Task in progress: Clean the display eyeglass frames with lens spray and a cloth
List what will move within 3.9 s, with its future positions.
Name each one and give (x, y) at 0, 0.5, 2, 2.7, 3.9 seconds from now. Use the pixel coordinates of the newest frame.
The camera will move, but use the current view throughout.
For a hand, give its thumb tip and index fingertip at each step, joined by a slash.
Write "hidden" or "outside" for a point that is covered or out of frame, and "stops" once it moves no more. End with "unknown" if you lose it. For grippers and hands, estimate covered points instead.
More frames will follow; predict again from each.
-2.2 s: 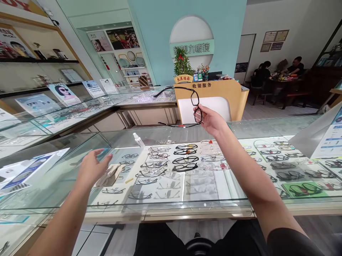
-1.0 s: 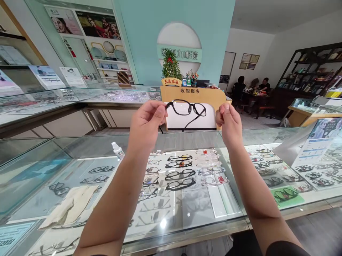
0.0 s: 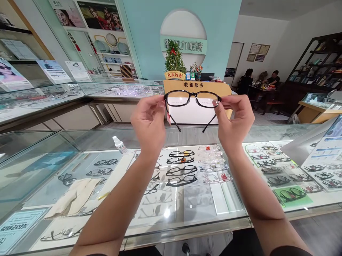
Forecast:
thick black eyeglasses with red tag: (192, 98) (197, 95) (186, 96) stops
left hand: (166, 98)/(165, 98) (177, 107)/(172, 96) (179, 109)/(159, 91) (181, 108)/(165, 100) (181, 109)/(159, 96)
right hand: (218, 100)/(219, 102) (223, 101)/(223, 99) (199, 109)/(210, 94) (200, 108)/(209, 96) (197, 109)/(206, 93)

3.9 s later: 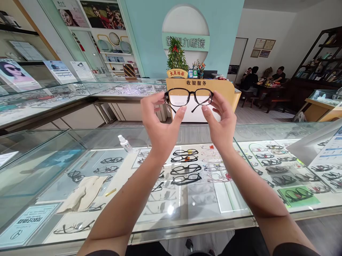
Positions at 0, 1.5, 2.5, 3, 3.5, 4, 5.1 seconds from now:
thick black eyeglasses with red tag: (190, 96) (189, 97) (192, 98) (189, 101) (188, 103) stops
left hand: (186, 108)/(165, 95) (185, 107)/(164, 95) (186, 112)/(168, 94) (187, 112)/(165, 98) (186, 112)/(164, 100) (186, 113)/(165, 99) (186, 113)/(171, 100)
right hand: (203, 108)/(211, 92) (203, 108)/(208, 96) (204, 110)/(214, 93) (200, 112)/(211, 93) (197, 113)/(205, 97) (211, 106)/(207, 99) (211, 104)/(206, 101)

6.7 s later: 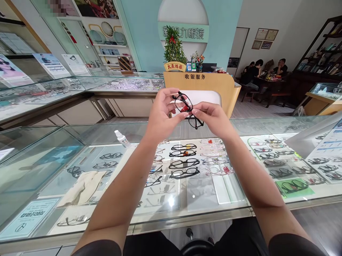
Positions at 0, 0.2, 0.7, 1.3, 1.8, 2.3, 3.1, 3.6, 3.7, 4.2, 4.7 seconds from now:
thick black eyeglasses with red tag: (189, 111) (190, 111) (193, 102) (191, 114) (186, 139) (184, 142) stops
thin-rimmed eyeglasses with white tag: (153, 181) (153, 181) (153, 181) (153, 181) (153, 181) (153, 181) (147, 180) (144, 180) (150, 173) (189, 150) (189, 152)
left hand: (192, 116)/(179, 93) (194, 114)/(179, 92) (193, 109)/(193, 110) (188, 117)/(188, 118) (181, 140)/(182, 140) (178, 142)/(179, 142) (144, 177)/(146, 178) (143, 179)/(140, 181) (155, 171)/(151, 172) (189, 151)/(188, 150) (192, 155)/(189, 155)
right hand: (190, 110)/(191, 115) (190, 110)/(191, 115) (193, 108)/(191, 109) (194, 108)/(203, 117) (201, 103)/(222, 119) (209, 106)/(241, 121) (211, 131)/(239, 146) (204, 151)/(222, 154) (200, 154)/(219, 157) (192, 155)/(196, 155) (192, 156)/(195, 158)

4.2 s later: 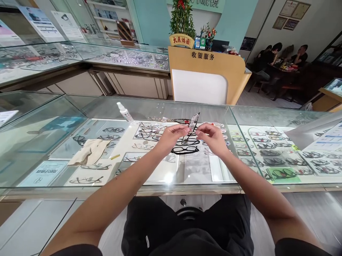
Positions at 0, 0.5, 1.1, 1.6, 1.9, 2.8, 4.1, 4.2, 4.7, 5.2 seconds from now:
thin-rimmed eyeglasses with white tag: (191, 128) (191, 129) (187, 131) (182, 131) (184, 129) (191, 129) (211, 123) (211, 122) (215, 118) (205, 126)
small white spray bottle: (125, 112) (125, 112) (125, 112) (125, 112) (125, 112) (125, 112) (125, 114) (126, 114) (142, 105) (175, 128)
left hand: (191, 129)/(190, 129) (193, 132)/(191, 133) (176, 117)/(174, 120) (177, 119)/(175, 121) (185, 128)/(183, 129) (192, 135)/(190, 136) (132, 112)/(120, 105) (134, 115)/(127, 110) (151, 102)/(147, 106) (170, 108)/(178, 133)
right hand: (194, 133)/(197, 134) (193, 134)/(196, 137) (200, 128)/(202, 132) (190, 136)/(194, 144) (187, 148)/(182, 129) (188, 143)/(185, 132) (207, 130)/(202, 130) (208, 129)/(202, 129) (216, 123)/(208, 124) (206, 128)/(198, 133)

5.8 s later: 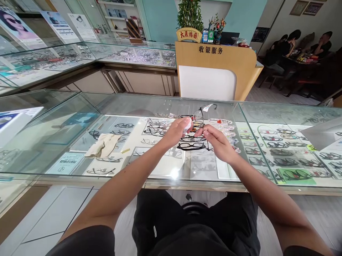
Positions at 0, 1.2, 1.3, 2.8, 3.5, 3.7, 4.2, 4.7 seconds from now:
thin-rimmed eyeglasses with white tag: (202, 128) (216, 119) (216, 120) (218, 123) (218, 123) (217, 122) (215, 114) (210, 117)
small white spray bottle: (186, 127) (124, 104) (126, 106) (127, 111) stops
cream cleaning cloth: (103, 144) (103, 144) (103, 144) (108, 147) (85, 148) (78, 152) (135, 110) (195, 110)
left hand: (192, 118)/(189, 131) (134, 107)/(130, 103) (134, 109)/(131, 106) (111, 140)/(107, 144) (80, 132)/(80, 135) (73, 140)/(76, 143) (130, 98)/(136, 98) (190, 104)/(185, 107)
right hand: (204, 131)/(197, 138) (218, 121)/(211, 125) (218, 121)/(211, 125) (219, 124)/(213, 129) (220, 124)/(214, 129) (220, 124)/(214, 129) (215, 116)/(208, 123) (210, 119)/(203, 127)

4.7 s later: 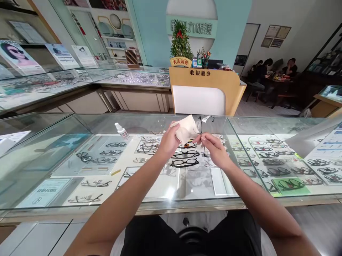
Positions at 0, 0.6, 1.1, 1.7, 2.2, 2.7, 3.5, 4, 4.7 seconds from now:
thin-rimmed eyeglasses with white tag: (201, 134) (195, 137) (194, 139) (194, 117) (191, 107) (193, 111) (192, 109) (181, 131) (182, 132)
cream cleaning cloth: (186, 129) (191, 132) (191, 133) (192, 110) (187, 102) (185, 108) (182, 109) (167, 129) (174, 138)
left hand: (182, 123)/(178, 126) (179, 124)/(188, 130) (195, 133)/(191, 133) (188, 95)/(190, 115) (194, 99)/(189, 103) (185, 98)/(185, 105) (178, 90)/(180, 101) (175, 103)/(176, 115) (191, 121)/(177, 128)
right hand: (201, 136)/(195, 144) (196, 139)/(191, 147) (195, 142)/(191, 151) (194, 118)/(191, 132) (192, 111)/(191, 120) (195, 110)/(194, 114) (195, 108)/(193, 114) (193, 127)/(189, 134) (191, 125)/(187, 131)

